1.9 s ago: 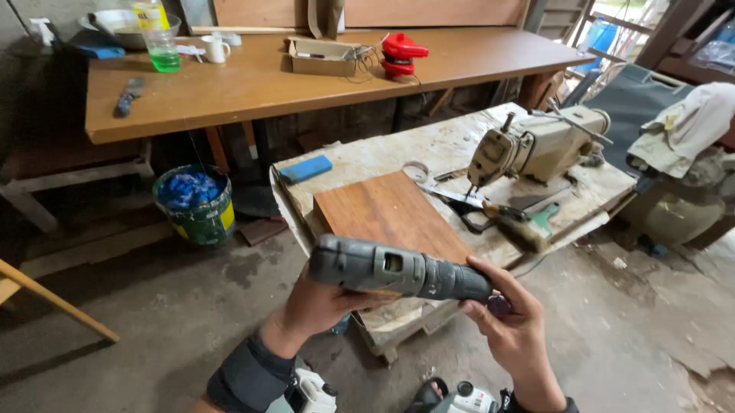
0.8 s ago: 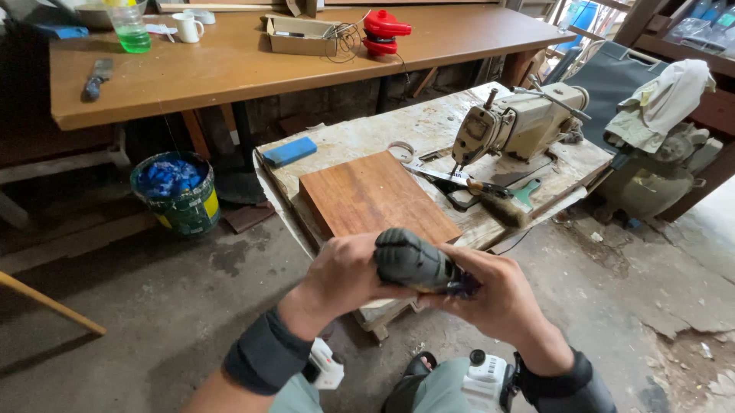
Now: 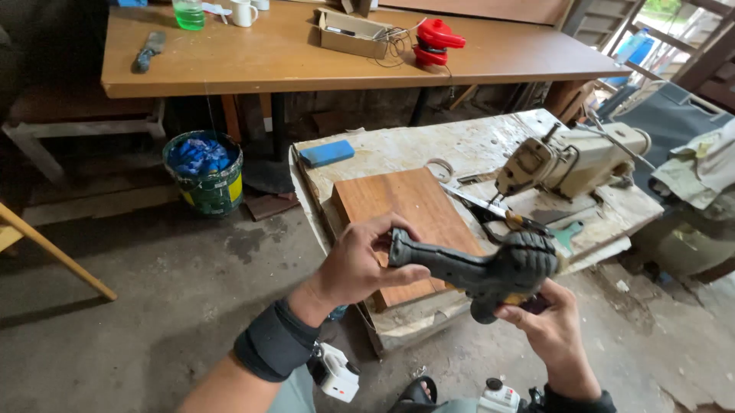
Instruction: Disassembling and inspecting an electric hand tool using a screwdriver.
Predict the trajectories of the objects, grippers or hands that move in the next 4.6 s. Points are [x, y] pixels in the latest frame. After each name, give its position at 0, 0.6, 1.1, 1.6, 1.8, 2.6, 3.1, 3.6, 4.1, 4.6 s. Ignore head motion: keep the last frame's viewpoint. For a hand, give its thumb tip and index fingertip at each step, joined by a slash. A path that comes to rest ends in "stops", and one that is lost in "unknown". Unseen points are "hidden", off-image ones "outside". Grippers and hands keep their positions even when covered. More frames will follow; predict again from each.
gray cordless drill: [488, 272] [467, 241] [470, 254] [472, 247] [459, 242] [441, 232] [375, 269] [469, 227] [474, 239] [478, 236]
stubby red and purple screwdriver: [535, 304] hidden hidden [539, 293] [555, 284] [443, 227] [443, 227] [443, 227] hidden hidden
long green-handled screwdriver: hidden hidden hidden hidden hidden hidden [488, 225] [495, 235] [552, 302] [538, 302]
left hand: [426, 274]/[418, 244] [430, 247]/[424, 225] [427, 264]/[425, 237] [440, 273]/[432, 251] [437, 274]/[445, 244] [429, 265]/[440, 250] [336, 280]/[341, 282] [473, 243]/[479, 218] [472, 242]/[480, 228] [476, 244]/[482, 225]
right hand: [498, 313]/[505, 292] [464, 265]/[476, 230] [472, 276]/[489, 233] [520, 277]/[539, 259] [530, 267]/[529, 256] [556, 235]/[554, 231] [498, 244]/[496, 231] [507, 243]/[507, 245] [557, 312]/[563, 298] [539, 310]/[546, 299]

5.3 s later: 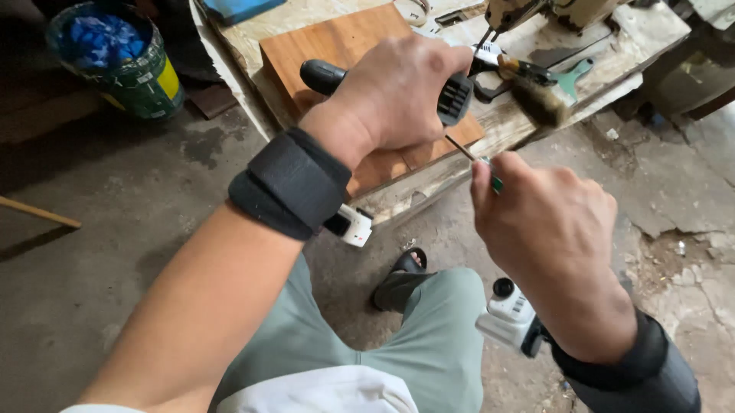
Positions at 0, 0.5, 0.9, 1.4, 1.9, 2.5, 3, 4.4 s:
long green-handled screwdriver: [483, 165] [490, 154] [507, 186] [503, 182] [468, 166] [494, 190] [488, 190] [484, 169]
left hand: [437, 96]/[455, 71] [441, 109]/[461, 79] [437, 107]/[452, 75] [435, 106]/[456, 71] [436, 108]/[460, 82] [434, 112]/[456, 72] [434, 107]/[458, 73] [434, 114]/[459, 80]
right hand: [473, 162]/[493, 181] [486, 158]/[476, 152] [504, 193]/[499, 172] [499, 193]/[497, 171] [478, 182]/[479, 172] [494, 202]/[489, 180] [488, 201]/[486, 177] [492, 187]/[484, 162]

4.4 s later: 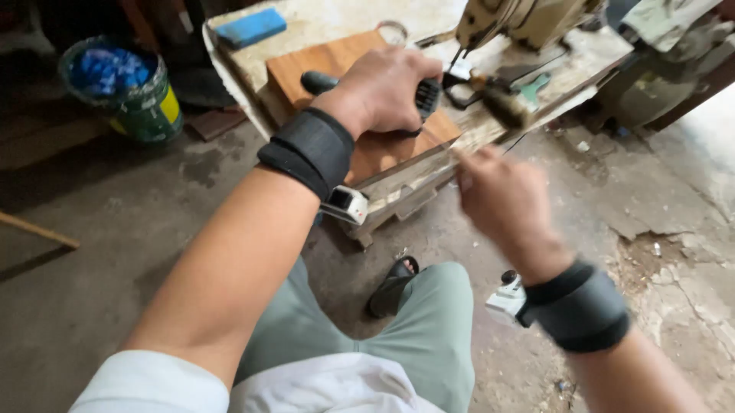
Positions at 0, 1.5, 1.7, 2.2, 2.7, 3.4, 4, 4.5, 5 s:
gray cordless drill: [425, 101] [424, 90] [425, 96] [418, 99] [417, 97] [404, 106] [398, 115] stops
left hand: [414, 114]/[432, 86] [412, 106]/[427, 76] [411, 110]/[430, 80] [411, 110]/[428, 83] [412, 115]/[425, 83] [403, 121]/[416, 88] [399, 124]/[407, 96] [407, 131]/[411, 104] [409, 132]/[410, 102]
right hand: [463, 168]/[456, 150] [451, 174]/[448, 160] [458, 167]/[450, 149] [465, 168]/[459, 149] [451, 164]/[442, 146] [459, 183]/[452, 161] [459, 178]/[449, 157] [456, 184]/[448, 160] [460, 187]/[453, 167]

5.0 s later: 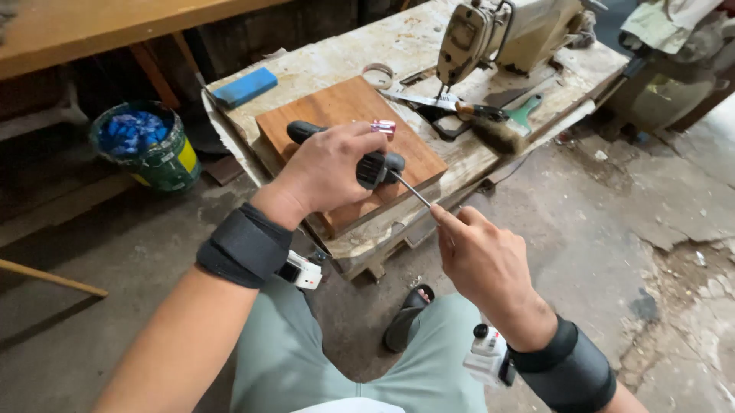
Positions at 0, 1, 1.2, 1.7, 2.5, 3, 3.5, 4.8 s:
long green-handled screwdriver: [433, 209] [442, 218] [447, 221] [429, 201] [444, 217] [432, 209] [441, 223] [420, 216]
left hand: [383, 182]/[381, 153] [389, 166]/[379, 132] [385, 166]/[382, 139] [376, 168]/[383, 148] [380, 176]/[386, 146] [377, 173]/[385, 148] [387, 181]/[384, 150] [363, 200]/[365, 183]
right hand: [441, 231]/[432, 211] [441, 236]/[435, 208] [446, 230]/[439, 211] [442, 226]/[434, 208] [439, 220]/[435, 208] [431, 214]/[429, 204] [432, 225]/[429, 211] [421, 230]/[418, 218]

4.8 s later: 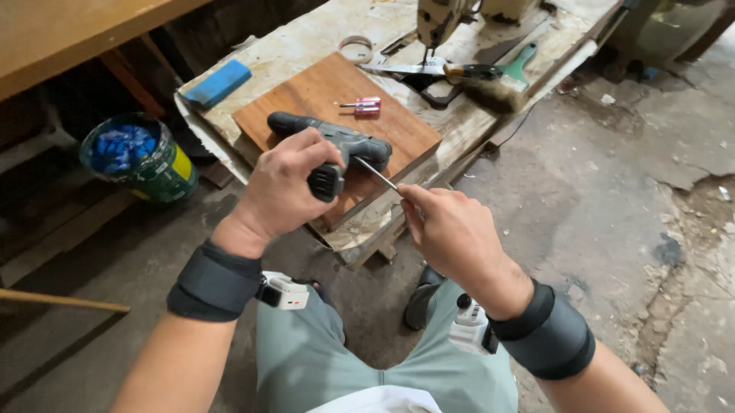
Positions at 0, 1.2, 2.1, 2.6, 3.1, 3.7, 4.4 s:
gray cordless drill: [335, 146] [332, 120] [337, 125] [336, 133] [330, 123] [357, 124] [358, 129]
long green-handled screwdriver: [401, 192] [388, 90] hidden hidden hidden hidden hidden
left hand: [336, 183]/[335, 165] [347, 142]/[335, 109] [361, 140]/[345, 76] [340, 133]/[344, 115] [352, 148]/[327, 120] [367, 158]/[377, 67] [370, 140]/[365, 117]
right hand: [404, 206]/[399, 193] [405, 115]/[399, 89] [368, 152]/[365, 123] [367, 158]/[373, 119] [368, 155]/[374, 120] [371, 158]/[380, 124] [372, 162]/[377, 127]

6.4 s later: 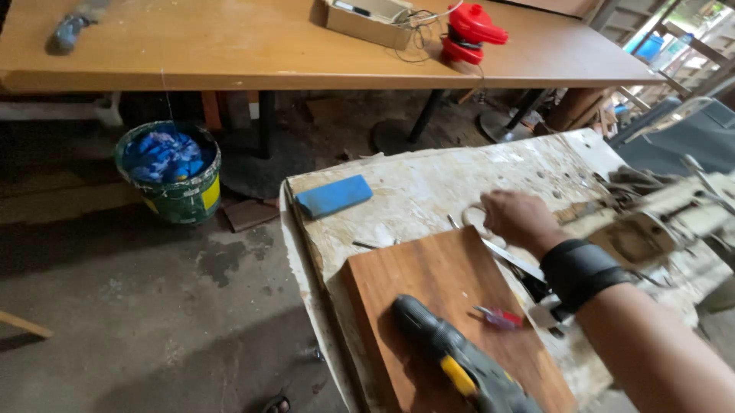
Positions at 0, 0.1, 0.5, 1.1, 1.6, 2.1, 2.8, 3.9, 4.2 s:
gray cordless drill: hidden [468, 385] [472, 398] outside outside outside outside outside outside
right hand: [484, 216]/[488, 209] [499, 225]/[505, 219] outside outside outside outside outside outside/[609, 412] outside

